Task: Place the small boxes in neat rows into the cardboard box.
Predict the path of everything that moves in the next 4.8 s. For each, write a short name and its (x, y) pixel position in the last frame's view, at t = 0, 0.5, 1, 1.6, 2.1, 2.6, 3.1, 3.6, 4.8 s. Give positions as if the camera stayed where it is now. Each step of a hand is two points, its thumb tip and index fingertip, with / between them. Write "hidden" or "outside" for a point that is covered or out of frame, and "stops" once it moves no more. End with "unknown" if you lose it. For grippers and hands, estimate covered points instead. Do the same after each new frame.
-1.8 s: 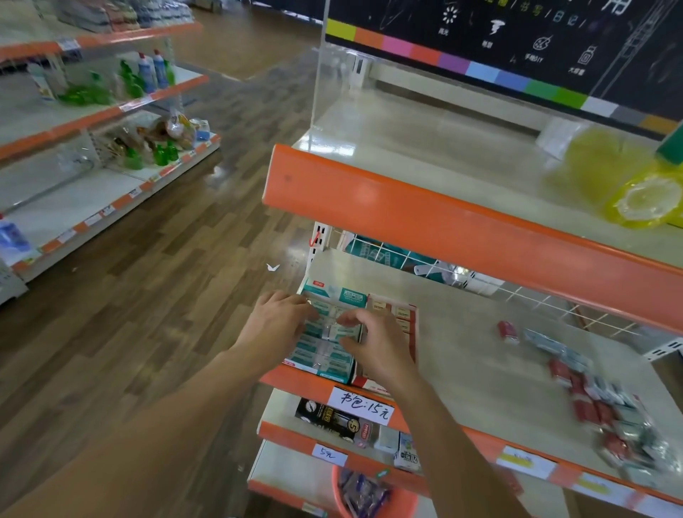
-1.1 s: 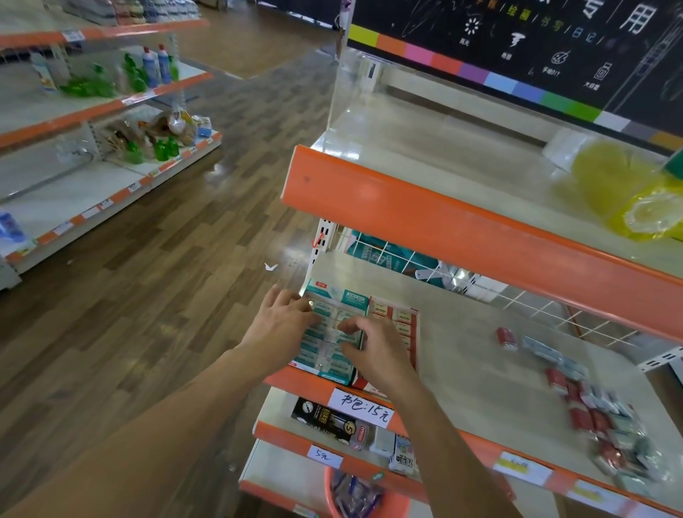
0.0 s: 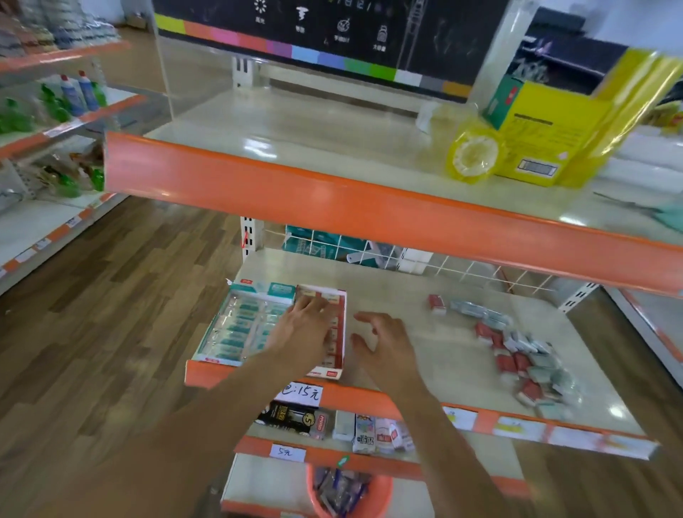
small teal eraser box: hidden hidden hidden hidden (510, 346) (469, 351) (442, 365) (426, 365) (434, 371)
left hand: (327, 334)/(340, 308) (408, 349)/(424, 330) (463, 373)/(479, 357) (517, 351)/(520, 319) (507, 350)/(514, 324) (466, 350)/(473, 337) (433, 356)/(437, 353) (430, 370)/(423, 357) (424, 369)/(429, 344)
right hand: (356, 337)/(355, 318) (430, 356)/(433, 333) (489, 371)/(496, 346) (529, 354)/(535, 323) (515, 357)/(517, 336) (517, 353)/(513, 339) (481, 375)/(478, 353) (476, 383)/(473, 350) (463, 384)/(468, 359)

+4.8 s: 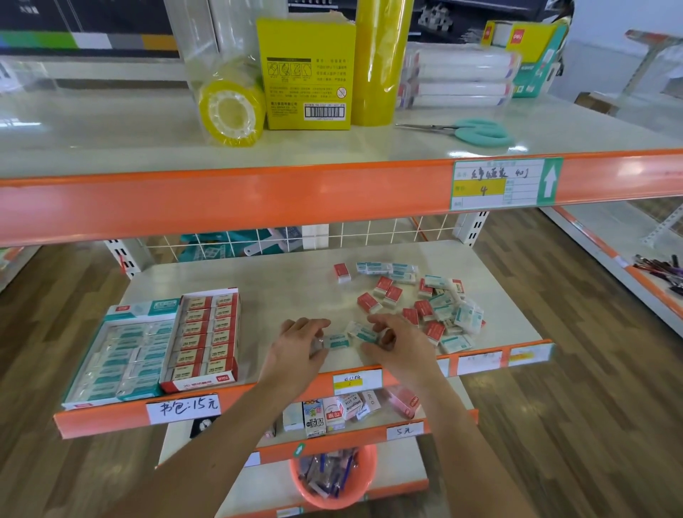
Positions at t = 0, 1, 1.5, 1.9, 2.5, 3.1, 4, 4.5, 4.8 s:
small teal eraser box: (335, 342) (259, 324) (179, 325) (135, 332) (124, 339) (129, 332) stops
small teal eraser box: (364, 334) (300, 318) (221, 318) (177, 325) (158, 332) (162, 327) stops
left hand: (324, 342)/(326, 317) (243, 326)/(249, 304) (159, 325)/(167, 311) (105, 334)/(116, 323) (102, 336)/(117, 329) (105, 341)/(124, 317) (261, 316)/(267, 310) (341, 324)/(348, 313) (364, 327)/(374, 296)
right hand: (364, 345)/(366, 320) (302, 329)/(297, 308) (221, 329)/(214, 314) (174, 331)/(168, 316) (152, 335)/(143, 328) (156, 336)/(149, 324) (289, 317)/(286, 296) (367, 316)/(370, 295) (384, 318)/(383, 291)

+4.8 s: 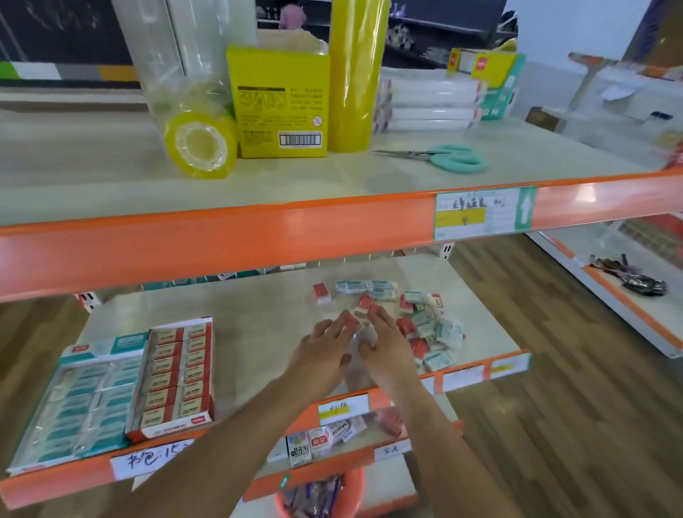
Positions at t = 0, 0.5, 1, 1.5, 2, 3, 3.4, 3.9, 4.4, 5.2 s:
small red eraser box: (349, 321) (342, 347) (329, 349) (315, 351) (320, 359) (183, 360) (120, 375) (130, 360) (169, 339) (171, 333)
small red eraser box: (375, 313) (362, 335) (351, 336) (353, 345) (353, 346) (216, 354) (153, 362) (158, 351) (202, 333) (199, 327)
left hand: (348, 350)/(356, 317) (340, 364)/(340, 345) (322, 337)/(330, 329) (301, 350)/(311, 329) (321, 367)/(314, 352) (171, 370)/(171, 350) (103, 377)/(104, 357) (117, 364)/(116, 349) (154, 340)/(160, 326) (160, 330)/(173, 315)
right hand: (367, 338)/(365, 310) (354, 346)/(356, 324) (358, 337)/(356, 335) (349, 349)/(352, 335) (349, 355)/(350, 333) (205, 368)/(209, 353) (142, 377)/(144, 363) (145, 364)/(148, 349) (186, 339)/(192, 328) (185, 330)/(185, 325)

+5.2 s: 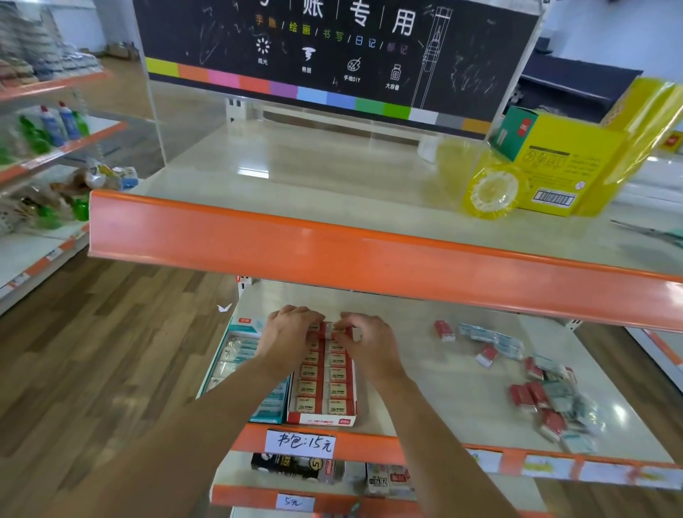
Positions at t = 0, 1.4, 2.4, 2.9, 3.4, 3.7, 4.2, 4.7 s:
small red eraser box: (522, 397) (522, 397) (513, 395) (497, 391) (478, 393) (476, 396) (433, 370) (361, 357)
left hand: (314, 325)/(324, 314) (452, 398)/(463, 389) (463, 407)/(467, 407) (458, 407)/(460, 404) (460, 408)/(461, 389) (448, 408)/(453, 392) (388, 384)/(397, 361) (328, 372)/(333, 345)
right hand: (335, 331)/(333, 327) (477, 395)/(476, 378) (499, 403)/(507, 391) (483, 387)/(485, 380) (473, 404)/(479, 377) (478, 404)/(480, 379) (425, 377)/(430, 352) (354, 365)/(357, 353)

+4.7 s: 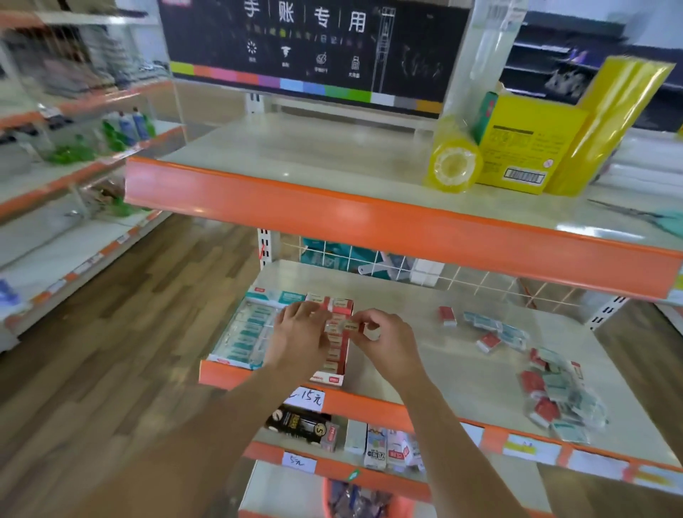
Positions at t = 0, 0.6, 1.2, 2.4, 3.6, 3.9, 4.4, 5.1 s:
small red eraser box: (353, 326) (339, 313) stops
small red eraser box: (488, 342) (488, 342) (488, 342) (488, 340) (451, 370) (459, 375) (444, 360) (355, 323)
left hand: (322, 335)/(329, 314) (322, 329)/(324, 311) (328, 331)/(335, 316) (439, 391)/(450, 376) (437, 371)/(438, 368) (440, 370)/(439, 370) (412, 371)/(419, 350) (326, 336)/(324, 314)
right hand: (346, 331)/(351, 322) (338, 322)/(337, 312) (340, 321)/(343, 304) (473, 357)/(482, 338) (464, 366)/(464, 377) (455, 370)/(458, 362) (436, 363)/(446, 345) (346, 331)/(354, 316)

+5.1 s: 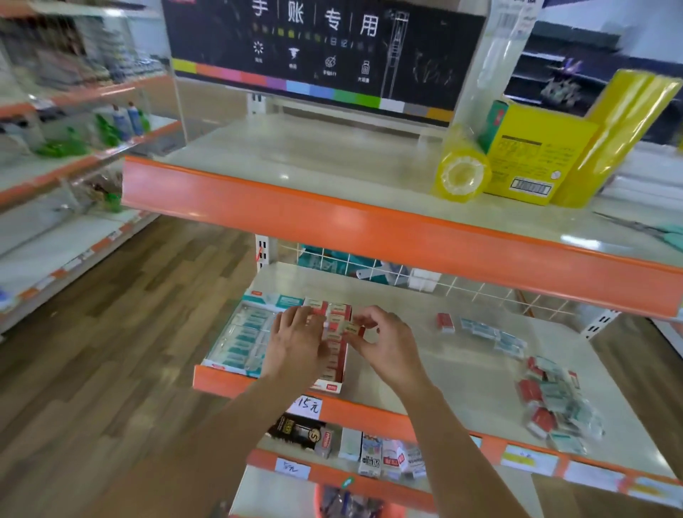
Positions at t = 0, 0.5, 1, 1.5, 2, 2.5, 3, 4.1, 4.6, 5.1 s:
small red eraser box: (353, 329) (315, 315) (313, 315) (313, 315) (314, 315) (314, 315) (314, 315) (314, 315) (314, 315) hidden
small red eraser box: (445, 323) (445, 323) (445, 323) (445, 323) (445, 323) (444, 320) (418, 362) (417, 370) (406, 346) (350, 329)
left hand: (324, 343)/(322, 320) (295, 331)/(292, 306) (296, 331)/(296, 305) (333, 340)/(336, 317) (400, 362)/(407, 339) (415, 368)/(412, 359) (407, 373)/(411, 363) (407, 367)/(404, 364) (380, 351)/(385, 328) (323, 336)/(326, 312)
right hand: (344, 337)/(353, 322) (308, 321)/(312, 312) (306, 324)/(308, 316) (356, 316)/(357, 301) (414, 344)/(419, 327) (423, 348)/(439, 322) (419, 367)/(424, 351) (417, 377)/(421, 355) (400, 351)/(408, 333) (343, 333)/(348, 322)

